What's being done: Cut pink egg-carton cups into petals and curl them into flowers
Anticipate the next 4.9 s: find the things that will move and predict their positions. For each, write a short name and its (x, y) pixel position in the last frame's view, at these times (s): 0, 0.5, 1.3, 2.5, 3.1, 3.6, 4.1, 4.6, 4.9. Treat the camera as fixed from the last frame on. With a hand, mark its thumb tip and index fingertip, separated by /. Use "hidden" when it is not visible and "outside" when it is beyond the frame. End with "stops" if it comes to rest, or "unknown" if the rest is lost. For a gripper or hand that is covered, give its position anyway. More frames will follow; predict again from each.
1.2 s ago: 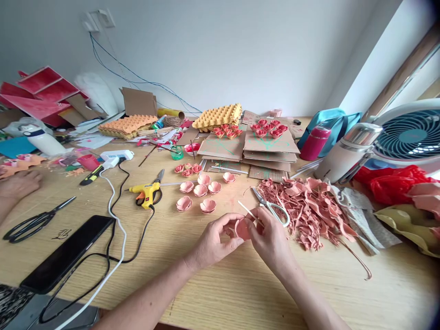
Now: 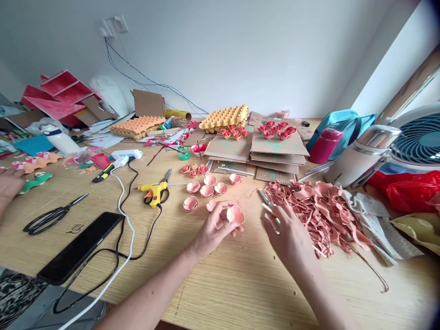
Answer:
thin white stick: (291, 229) (330, 250) (305, 252) (310, 237) (310, 236) (304, 234) stops
white-handled scissors: (269, 205) (272, 211) (311, 202) (245, 227) (246, 228) (246, 230) stops
left hand: (238, 222)/(237, 209) (235, 220)/(230, 218) (231, 214)/(232, 221) (228, 214)/(230, 215) (232, 219)/(232, 221) (232, 221)/(233, 222) (231, 222)/(234, 223) (231, 222)/(233, 224) (231, 224)/(231, 227)
right hand: (266, 218)/(267, 217) (278, 219)/(285, 223) (309, 197)/(299, 205) (253, 238)/(257, 230) (253, 240)/(256, 230) (248, 245)/(256, 238) (249, 246)/(258, 243) (249, 248)/(261, 247) (249, 249)/(258, 244)

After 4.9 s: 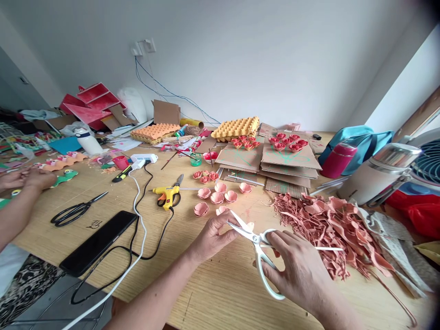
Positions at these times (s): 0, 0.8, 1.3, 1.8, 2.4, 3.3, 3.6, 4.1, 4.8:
pink egg-carton cup: (247, 227) (244, 227) (244, 226) (241, 230) (241, 236) (243, 235) (248, 226) (246, 229) (248, 232)
thin white stick: (318, 248) (337, 261) (347, 268) (347, 273) (301, 254) (287, 255) (302, 240) (291, 244) (293, 249)
white-handled scissors: (259, 241) (274, 229) (276, 233) (278, 236) (288, 238) stops
left hand: (243, 232)/(242, 235) (242, 225)/(240, 232) (245, 228)/(240, 233) (244, 237)/(243, 238) (245, 243)/(252, 224) (243, 240)/(256, 219) (248, 233)/(258, 224) (247, 237)/(258, 223) (253, 240)/(262, 223)
right hand: (259, 260)/(269, 255) (274, 239)/(284, 246) (278, 239)/(287, 246) (282, 240)/(288, 243) (269, 237)/(263, 241) (261, 242)/(256, 246) (261, 232)/(256, 234) (263, 233)/(259, 236) (260, 235)/(252, 233)

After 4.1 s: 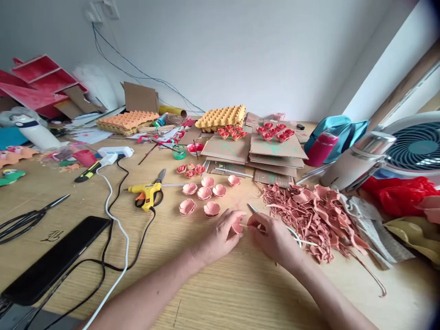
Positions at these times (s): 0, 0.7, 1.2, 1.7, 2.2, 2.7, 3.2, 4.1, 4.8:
left hand: (238, 232)/(249, 217) (244, 235)/(253, 217) (242, 233)/(247, 218) (237, 228)/(244, 215) (235, 227)/(246, 223) (237, 229)/(244, 217) (234, 228)/(242, 217) (237, 223)/(243, 215) (236, 221)/(242, 208)
right hand: (254, 227)/(250, 230) (251, 229)/(243, 228) (251, 228)/(244, 227) (248, 228)/(242, 229) (247, 227)/(242, 228) (247, 225)/(241, 225) (247, 227)/(240, 224) (248, 227)/(242, 228) (246, 226)/(240, 228)

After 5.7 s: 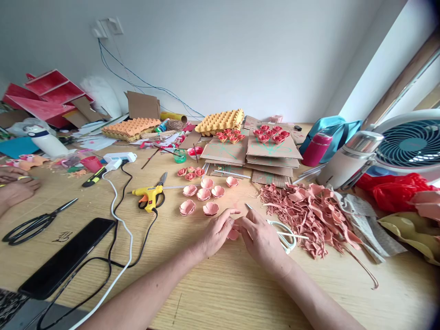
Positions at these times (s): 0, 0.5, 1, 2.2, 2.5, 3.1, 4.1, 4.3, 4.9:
left hand: (234, 218)/(241, 213) (234, 217)/(242, 211) (234, 218)/(240, 208) (235, 218)/(242, 208) (235, 219)/(241, 208) (236, 227)/(246, 216) (234, 229)/(247, 217) (233, 228)/(245, 213) (231, 232)/(246, 229)

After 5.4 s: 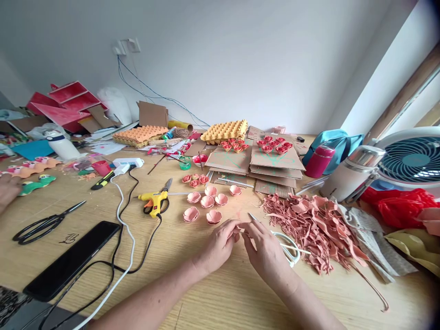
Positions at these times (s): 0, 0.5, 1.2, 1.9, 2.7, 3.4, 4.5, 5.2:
left hand: (234, 235)/(247, 228) (231, 229)/(238, 228) (232, 234)/(244, 224) (232, 237)/(243, 225) (239, 235)/(245, 226) stops

